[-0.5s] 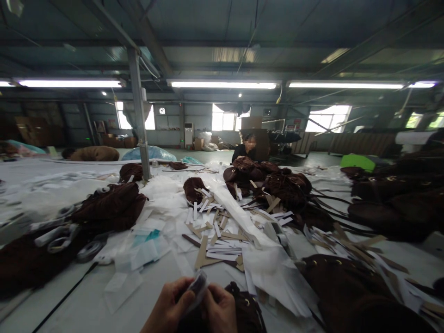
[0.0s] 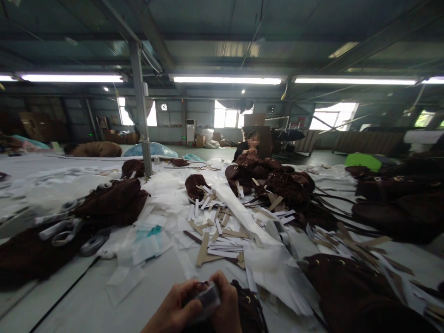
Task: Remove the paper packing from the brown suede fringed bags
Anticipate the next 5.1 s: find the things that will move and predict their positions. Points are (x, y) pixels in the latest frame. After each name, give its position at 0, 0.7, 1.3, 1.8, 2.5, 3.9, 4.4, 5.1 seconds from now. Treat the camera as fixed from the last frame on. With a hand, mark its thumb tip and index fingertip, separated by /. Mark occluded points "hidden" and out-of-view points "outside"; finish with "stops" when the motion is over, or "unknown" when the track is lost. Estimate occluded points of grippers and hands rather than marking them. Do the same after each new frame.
coiled strap wrapped in white paper: (207, 300) (202, 305) (200, 289) (203, 292) (197, 288) (188, 291) (186, 289) (186, 278)
left hand: (201, 299)/(208, 293) (193, 302)/(202, 297) (195, 290)/(205, 293) (203, 291)/(203, 302) (202, 282)/(205, 286) (193, 282)/(194, 292) (192, 279)/(187, 290) (191, 269)/(189, 278)
right hand: (202, 287)/(208, 291) (208, 303)/(202, 280) (203, 290)/(203, 313) (206, 294)/(204, 313) (204, 294)/(201, 307) (204, 283)/(199, 267) (205, 279)/(192, 271) (206, 290)/(194, 289)

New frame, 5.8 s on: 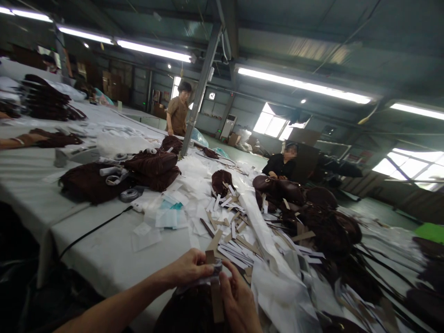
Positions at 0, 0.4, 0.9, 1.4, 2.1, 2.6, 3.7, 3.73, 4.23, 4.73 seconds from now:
coiled strap wrapped in white paper: (211, 271) (210, 275) (211, 278) (209, 281) (211, 282) (213, 275) (220, 285) (220, 285) (218, 284) (214, 298)
left hand: (217, 269)/(212, 277) (215, 275)/(212, 283) (212, 285)/(215, 290) (209, 296)/(213, 284) (211, 282)/(208, 286) (214, 284)/(217, 283) (224, 289)/(229, 292) (224, 289)/(229, 292) (217, 291)/(219, 297) (212, 300)/(210, 304)
right hand: (224, 275)/(223, 263) (221, 272)/(215, 260) (213, 272)/(209, 272) (218, 272)/(215, 273) (220, 274)/(215, 274) (220, 266)/(215, 267) (224, 283)/(218, 278) (223, 283)/(218, 278) (223, 283)/(226, 260) (223, 294)/(218, 300)

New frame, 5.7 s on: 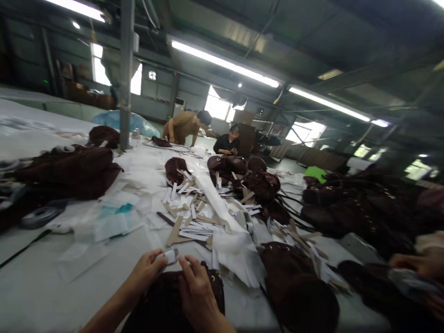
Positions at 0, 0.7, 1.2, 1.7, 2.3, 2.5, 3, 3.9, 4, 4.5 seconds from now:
piece of clear tape: hidden hidden hidden (255, 243) (257, 255) (251, 255) (173, 259) (171, 263) (171, 262) (167, 265)
left hand: (171, 255)/(171, 258) (161, 254)/(160, 254) unknown
right hand: (188, 277)/(181, 257) (244, 259)/(258, 254) (252, 249)/(248, 252) (260, 235)/(260, 244) (258, 255)/(258, 266) (247, 258)/(245, 264) (171, 260)/(171, 274) (169, 267)/(164, 271) (169, 266)/(164, 269) (172, 266)/(183, 259)

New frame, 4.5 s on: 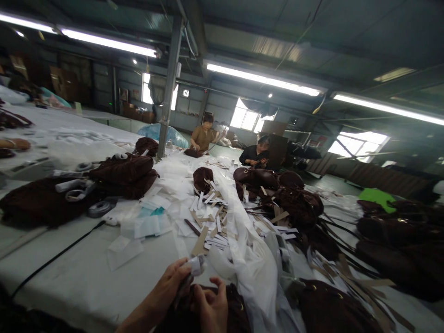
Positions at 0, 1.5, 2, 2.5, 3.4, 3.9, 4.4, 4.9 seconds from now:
brown suede fringed bag: (191, 316) (191, 316) (191, 316) (191, 316) (181, 321) (178, 321) (176, 323) (200, 294)
coiled strap wrapped in white paper: (194, 268) (191, 262) (201, 265) (198, 270) (160, 243) stops
piece of clear tape: (194, 280) (194, 273) (205, 265) hidden hidden hidden hidden hidden
left hand: (197, 266)/(198, 275) (190, 257)/(190, 268) (200, 262)/(201, 271) (203, 272)/(205, 265) (180, 255)/(179, 259) (186, 287)/(186, 301) (180, 278)/(180, 290) (191, 268)/(185, 280)
right hand: (199, 282)/(209, 277) (195, 273)/(191, 285) (203, 266)/(202, 279) (210, 267)/(200, 250) (216, 295)/(215, 279) (216, 301)/(220, 284) (236, 332)/(230, 325) outside

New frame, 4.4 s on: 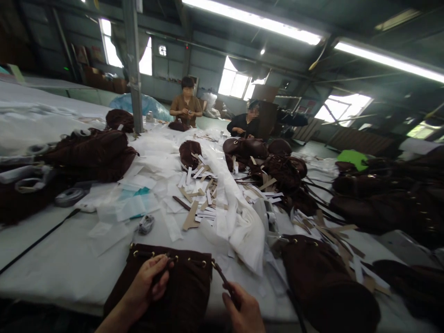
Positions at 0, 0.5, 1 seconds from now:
brown suede fringed bag: (170, 291) (194, 294) (196, 305)
left hand: (169, 255)/(171, 264) (180, 243)/(176, 253) (188, 247)/(182, 257)
right hand: (228, 289)/(223, 283) outside outside

